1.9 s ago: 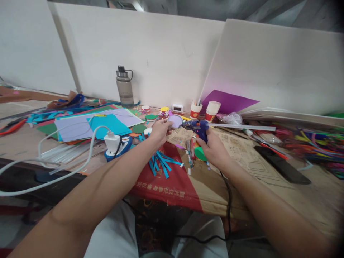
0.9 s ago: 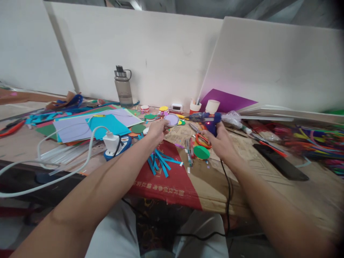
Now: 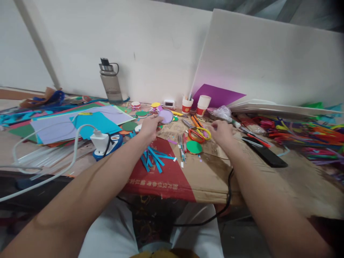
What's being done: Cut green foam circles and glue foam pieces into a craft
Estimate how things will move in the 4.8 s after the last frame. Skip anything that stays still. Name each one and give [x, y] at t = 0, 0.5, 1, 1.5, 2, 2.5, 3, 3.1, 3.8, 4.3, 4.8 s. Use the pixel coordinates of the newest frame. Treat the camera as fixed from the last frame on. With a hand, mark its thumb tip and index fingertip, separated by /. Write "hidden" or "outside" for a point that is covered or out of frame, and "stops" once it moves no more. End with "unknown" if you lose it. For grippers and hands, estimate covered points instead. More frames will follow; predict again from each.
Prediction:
lavender round foam craft: [166, 116] [166, 117] [167, 116] [171, 118] [172, 118] [173, 118] [170, 120] [170, 120] [175, 122] [175, 122] [171, 122]
blue hot glue gun: [214, 127] [222, 133] stops
small purple foam piece: [172, 142] [170, 141] [177, 124] [178, 124] [177, 124] [178, 124] [177, 126] [177, 126] [180, 131] [181, 132] [177, 130]
left hand: [165, 119]/[162, 118] [166, 119]/[164, 118] [167, 118]/[163, 117] [172, 120]/[168, 118] [173, 121]/[170, 118] [174, 122]/[170, 118] [171, 122]/[168, 120] [171, 122]/[169, 120] [174, 126]/[171, 123] [176, 126]/[173, 123] [171, 125]/[168, 123]
right hand: [208, 127]/[210, 129] [175, 141]/[175, 143] [180, 125]/[182, 128] [178, 124]/[181, 128] [179, 125]/[182, 129] [179, 125]/[182, 129] [180, 124]/[181, 129] [179, 125]/[181, 131] [178, 126]/[182, 128] [179, 126]/[182, 126] [182, 125]/[177, 122]

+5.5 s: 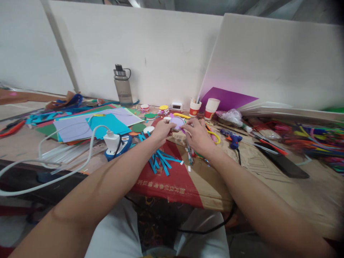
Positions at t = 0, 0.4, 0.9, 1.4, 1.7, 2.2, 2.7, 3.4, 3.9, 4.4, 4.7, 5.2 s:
lavender round foam craft: [177, 123] [178, 123] [177, 123] [177, 123] [178, 123] [178, 124] [179, 125] [183, 121] [184, 119] [181, 121] stops
green foam circle: [198, 154] [198, 154] [198, 154] [201, 149] [203, 142] [190, 124] [189, 126] [189, 122] [189, 119] [187, 120] [180, 118] [186, 123]
left hand: [177, 126]/[175, 123] [178, 126]/[176, 124] [177, 126]/[174, 123] [177, 126]/[173, 123] [178, 126]/[175, 124] [179, 127]/[178, 124] [186, 126]/[181, 124] [184, 122]/[186, 117] [185, 121]/[189, 114] [186, 121]/[186, 116] [175, 119]/[175, 120] [187, 122]/[187, 118]
right hand: [187, 132]/[180, 128] [187, 131]/[180, 129] [203, 123]/[200, 123] [200, 157]/[201, 149] [203, 149]/[200, 141] [187, 133]/[187, 116] [187, 133]/[186, 118] [190, 131]/[187, 114] [192, 129]/[190, 111] [189, 129]/[189, 110] [193, 125]/[200, 106] [183, 132]/[190, 113]

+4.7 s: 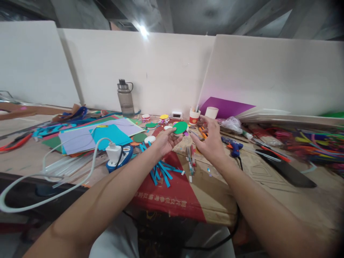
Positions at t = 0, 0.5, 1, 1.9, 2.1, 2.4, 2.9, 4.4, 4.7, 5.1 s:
blue hot glue gun: [234, 147] [234, 147] [234, 147] [234, 147] [234, 147] [234, 147] hidden [207, 128] stops
green foam circle: [180, 128] [186, 133] [190, 130] [190, 131] [196, 128] [200, 155] stops
left hand: [175, 129]/[175, 129] [187, 132]/[187, 127] [182, 130]/[186, 122] [183, 128]/[187, 124] [179, 125]/[184, 125] [173, 124]/[178, 124] [171, 121]/[176, 122] [173, 123]/[180, 124] stops
right hand: [193, 134]/[199, 116] [184, 141]/[189, 123] [188, 138]/[192, 121] [186, 139]/[189, 123] [191, 136]/[195, 121] [202, 163]/[200, 156] [224, 133]/[229, 136] [200, 136]/[199, 129] stops

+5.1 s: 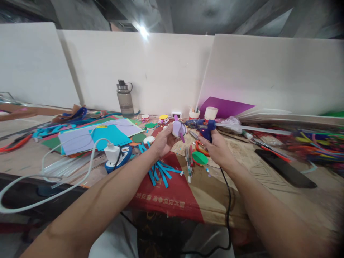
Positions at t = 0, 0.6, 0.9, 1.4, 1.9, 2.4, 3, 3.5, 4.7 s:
left hand: [173, 122]/[180, 125] [170, 121]/[177, 121] [170, 121]/[176, 120] [174, 123]/[180, 125] [173, 122]/[180, 124] [169, 120]/[174, 119] [167, 120]/[175, 120] [166, 118]/[173, 119] [172, 122]/[185, 126]

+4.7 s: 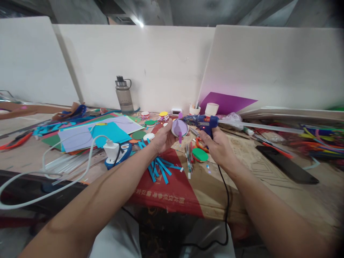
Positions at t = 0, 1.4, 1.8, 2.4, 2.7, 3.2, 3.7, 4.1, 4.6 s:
blue hot glue gun: [206, 124] [200, 126] [199, 126] [198, 127] [197, 128] [197, 129] [200, 127] [204, 125] [207, 124]
small purple foam piece: [180, 138] [179, 139] [177, 139] [175, 140] [174, 139] [172, 139] [175, 140] stops
left hand: [172, 118]/[184, 122] [170, 117]/[187, 125] [167, 116]/[188, 126] [165, 115]/[188, 131] [165, 116]/[187, 130] [164, 116]/[186, 129] [167, 116]/[188, 130] [168, 116]/[187, 127] [168, 115]/[186, 128]

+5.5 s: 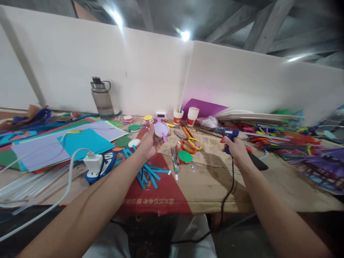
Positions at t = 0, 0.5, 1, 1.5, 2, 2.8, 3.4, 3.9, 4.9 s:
lavender round foam craft: [161, 130] [162, 130] [161, 131] [163, 133] [167, 133] [170, 138] [170, 138] [164, 135] [169, 142]
blue hot glue gun: [227, 136] [223, 145] [218, 147] stops
green foam circle: [185, 156] [185, 156] [185, 156] [186, 156] [180, 137] [176, 136] [176, 137] [165, 130] [172, 137]
small purple foam piece: [164, 138] [165, 138] [164, 139] [166, 141] [172, 139] hidden hidden [168, 139] [173, 151]
left hand: [152, 122]/[163, 124] [154, 122]/[165, 125] [154, 124]/[161, 125] [157, 126]/[164, 128] [166, 136]/[167, 126] [174, 146]/[175, 128] [173, 146]/[175, 130] [155, 125]/[169, 129] [165, 134]/[174, 136]
right hand: [222, 137]/[225, 141] [218, 143]/[221, 144] [216, 145]/[221, 152] [181, 160]/[184, 151] [180, 146]/[181, 127] [174, 144]/[175, 129] [173, 144]/[174, 130] [183, 134]/[178, 129] [174, 148]/[173, 127]

